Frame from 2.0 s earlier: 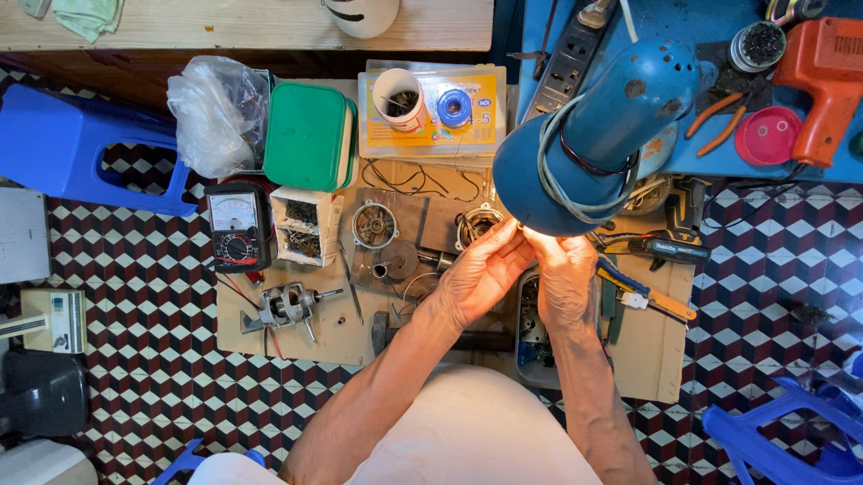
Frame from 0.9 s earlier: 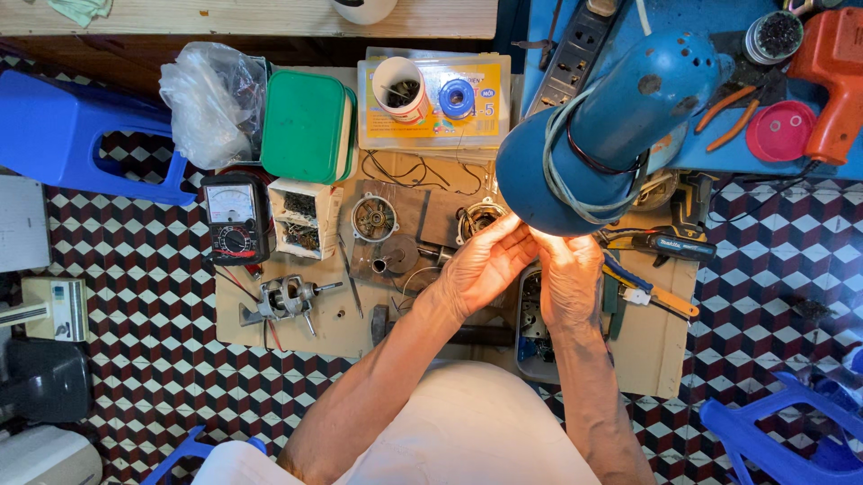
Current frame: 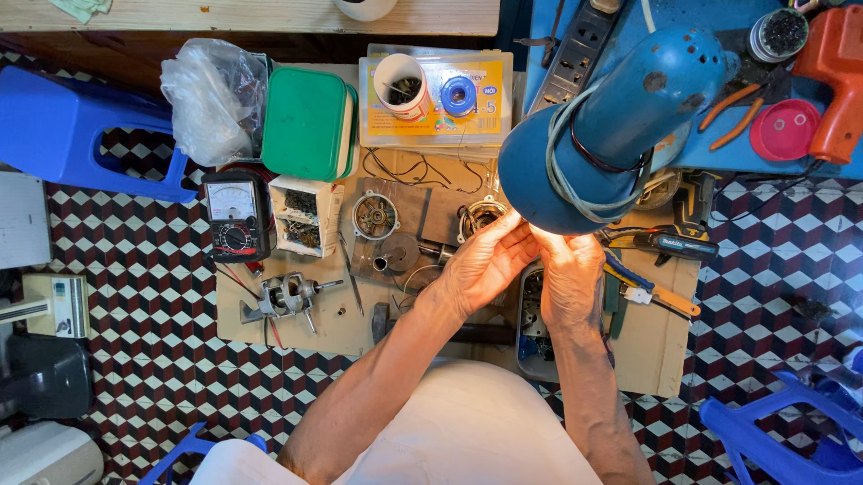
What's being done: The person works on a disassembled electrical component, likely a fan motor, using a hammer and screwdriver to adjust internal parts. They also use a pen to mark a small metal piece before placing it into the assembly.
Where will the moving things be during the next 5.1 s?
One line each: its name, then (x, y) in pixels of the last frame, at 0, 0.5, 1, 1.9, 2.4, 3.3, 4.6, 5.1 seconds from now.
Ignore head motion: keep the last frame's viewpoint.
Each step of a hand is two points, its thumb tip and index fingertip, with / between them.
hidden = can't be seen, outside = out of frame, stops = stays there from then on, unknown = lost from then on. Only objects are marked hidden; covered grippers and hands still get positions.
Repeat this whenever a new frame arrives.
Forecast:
small metal bushing: hidden (524, 220) (527, 222) (535, 231) (530, 234) (525, 243) (476, 246) (404, 221)
left hand: (511, 211)/(530, 209) (511, 211)/(530, 212) (513, 213)/(525, 215) (517, 230)/(534, 222) (513, 234)/(530, 225) (508, 237)/(530, 233) (465, 249)/(481, 244) (397, 220)/(419, 222)
right hand: (539, 223)/(542, 209) (538, 224)/(539, 215) (540, 221)/(539, 214) (542, 238)/(544, 222) (537, 244)/(541, 232) (526, 258)/(533, 240) (483, 265)/(485, 242) (408, 243)/(400, 214)

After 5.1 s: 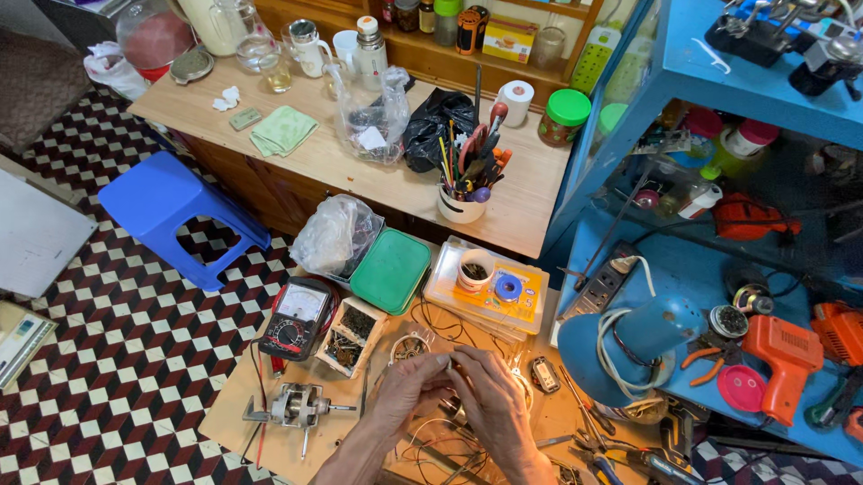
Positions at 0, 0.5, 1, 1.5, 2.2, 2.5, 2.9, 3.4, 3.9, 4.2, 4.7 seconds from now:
small metal bushing: (450, 358) (414, 293) (410, 282) (411, 276) (411, 281) (409, 277) (410, 282) (418, 281) (418, 279) (424, 278) (476, 349)
blue and white pen: hidden hidden hidden hidden hidden hidden hidden hidden hidden (518, 147) (492, 386)
blue pen cap: hidden hidden hidden hidden hidden hidden hidden hidden hidden (500, 142) (462, 360)
white cup full of tools: (462, 199) (462, 199) (462, 199) (462, 199) (456, 211) (451, 218) (451, 206) stops
left hand: (440, 356)/(453, 366) (404, 295)/(416, 293) (402, 285)/(413, 283) (404, 281)/(411, 278) (404, 287)/(407, 281) (403, 283)/(406, 277) (403, 288)/(405, 281) (412, 290)/(413, 282) (416, 289)/(418, 279) (422, 287)/(425, 277) (473, 360)/(475, 340)
right hand: (455, 376)/(458, 350) (481, 246)/(479, 235) (491, 212)/(507, 205) (514, 210)/(520, 207) (492, 194)/(504, 188) (463, 214)/(471, 217) (450, 233)/(453, 225) (498, 179)/(496, 175) (508, 182)/(506, 182) (545, 154)/(545, 153) (525, 420)/(524, 407)

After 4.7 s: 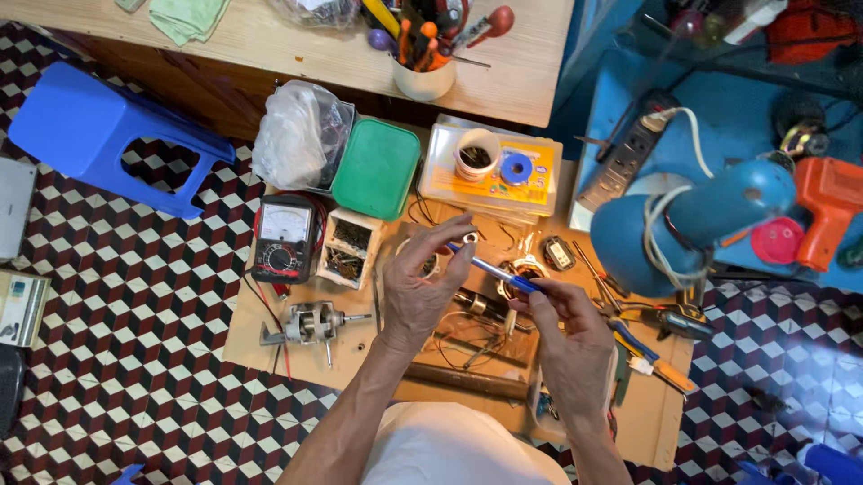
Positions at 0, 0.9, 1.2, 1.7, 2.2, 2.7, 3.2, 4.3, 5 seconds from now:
small metal bushing: (471, 238) (520, 310) (544, 324) (554, 309) (538, 283) (525, 262) (545, 274) (555, 281) (550, 285)
blue and white pen: (496, 272) (561, 393) (546, 442) (561, 407) (592, 438) (658, 407) (685, 370) (626, 281) (615, 280)
blue pen cap: (457, 251) (548, 360) (523, 402) (541, 380) (512, 333) (521, 316) (539, 329) (535, 337) (534, 337)
left hand: (469, 251)/(468, 228) (514, 317)/(521, 305) (537, 327)/(547, 345) (551, 311)/(548, 319) (502, 265)/(487, 292) (517, 255)/(522, 268) (545, 268)/(551, 281) (549, 275)/(556, 282) (546, 275)/(550, 282)
right hand: (537, 301)/(535, 286) (566, 376)/(542, 378) (533, 398)/(523, 426) (564, 424)/(562, 433) (611, 453)/(601, 482) (667, 392)/(646, 371) (665, 360)/(647, 342) (598, 279)/(589, 273) (589, 275)/(579, 271)

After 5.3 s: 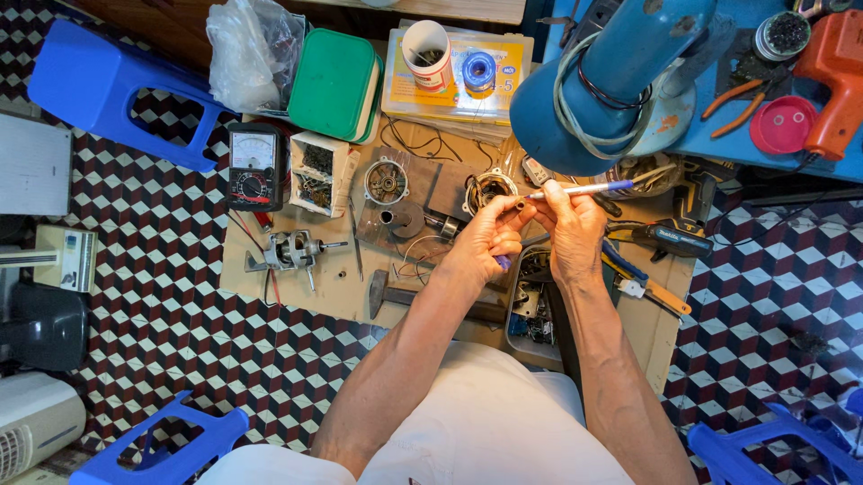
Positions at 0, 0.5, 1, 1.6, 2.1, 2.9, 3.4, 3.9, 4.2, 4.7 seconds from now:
small metal bushing: (519, 206) (518, 205) (527, 195) (534, 195) (534, 198) (530, 197) (530, 195) (528, 197) (528, 198) (473, 170)
blue and white pen: (584, 190) (579, 189) (590, 189) (608, 192) (614, 200) (601, 196) (599, 196) (598, 198) (598, 200) (570, 259)
blue pen cap: (503, 261) (504, 260) (513, 253) (495, 263) hidden hidden hidden hidden hidden (480, 243)
left hand: (514, 195)/(517, 203) (513, 195)/(517, 204) (521, 185)/(532, 193) (521, 191)/(535, 195) (528, 208)/(531, 193) (526, 206)/(528, 192) (525, 204)/(527, 190) (525, 207)/(526, 191) (525, 209)/(526, 193) (460, 171)/(474, 176)
right hand: (554, 186)/(545, 188) (551, 186)/(543, 187) (568, 180)/(557, 181) (579, 185)/(573, 182) (582, 193)/(580, 187) (564, 190)/(563, 186) (565, 191)/(563, 186) (563, 193)/(562, 187) (562, 194)/(561, 188) (529, 254)/(534, 241)

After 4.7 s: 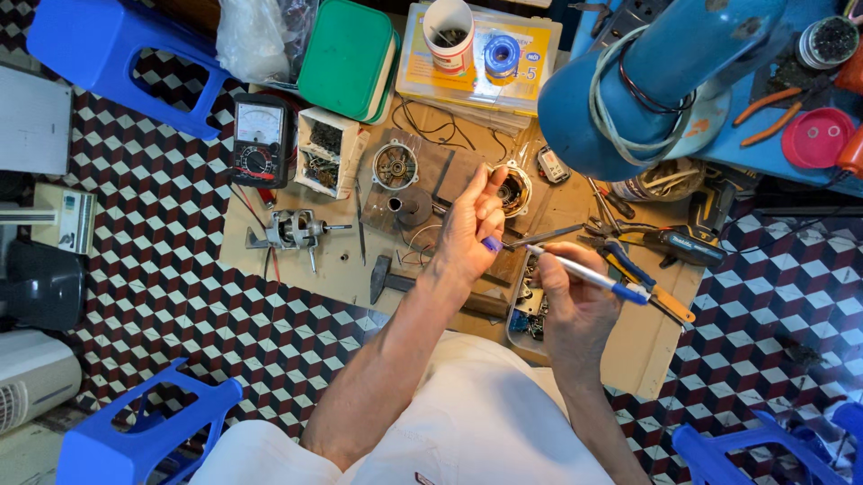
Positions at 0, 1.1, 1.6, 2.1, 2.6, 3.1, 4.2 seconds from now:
small metal bushing: (491, 167) (483, 194) (481, 220) (458, 234) (453, 218) (481, 213) (496, 220)
blue and white pen: (588, 275) (555, 300) (542, 318) (485, 328) (537, 293) (552, 307) (552, 307)
blue pen cap: (492, 244) (497, 264) (497, 292) (458, 312) hidden hidden hidden
left hand: (478, 167)/(491, 174) (472, 194)/(490, 203) (469, 217)/(487, 232) (447, 230)/(456, 252) (447, 225)/(452, 214) (474, 218)/(482, 206) (484, 221)/(491, 208)
right hand: (545, 266)/(551, 252) (520, 297)/(527, 284) (519, 332)/(533, 307) (486, 353)/(487, 341) (536, 318)/(551, 305) (512, 242)/(504, 235) (505, 232)/(504, 220)

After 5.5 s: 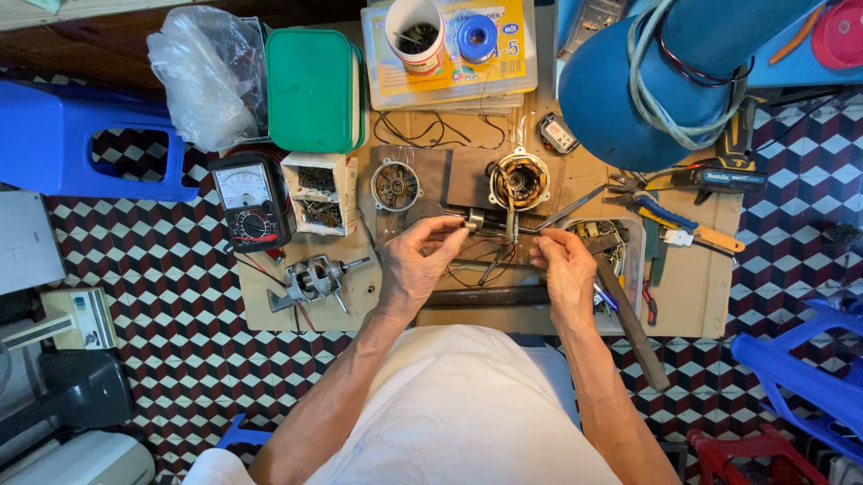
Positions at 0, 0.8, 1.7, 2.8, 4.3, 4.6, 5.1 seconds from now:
small metal bushing: (469, 226) (525, 192) (532, 208) (520, 202) (507, 187) stops
metal tweezers: (618, 179) (618, 179) hidden (600, 246) (539, 195) (536, 191) (529, 189)
left hand: (462, 232)/(460, 216) (519, 197)/(516, 189) (535, 218)/(529, 201) (522, 213)/(520, 191) (507, 228)/(473, 175) (505, 224)/(477, 176) (501, 224)/(477, 177)
right hand: (544, 239)/(540, 232) (584, 238)/(582, 237) (573, 158)/(576, 168) (576, 247)/(595, 230) (524, 193)/(531, 186) (523, 188)/(530, 183) (517, 186)/(522, 183)

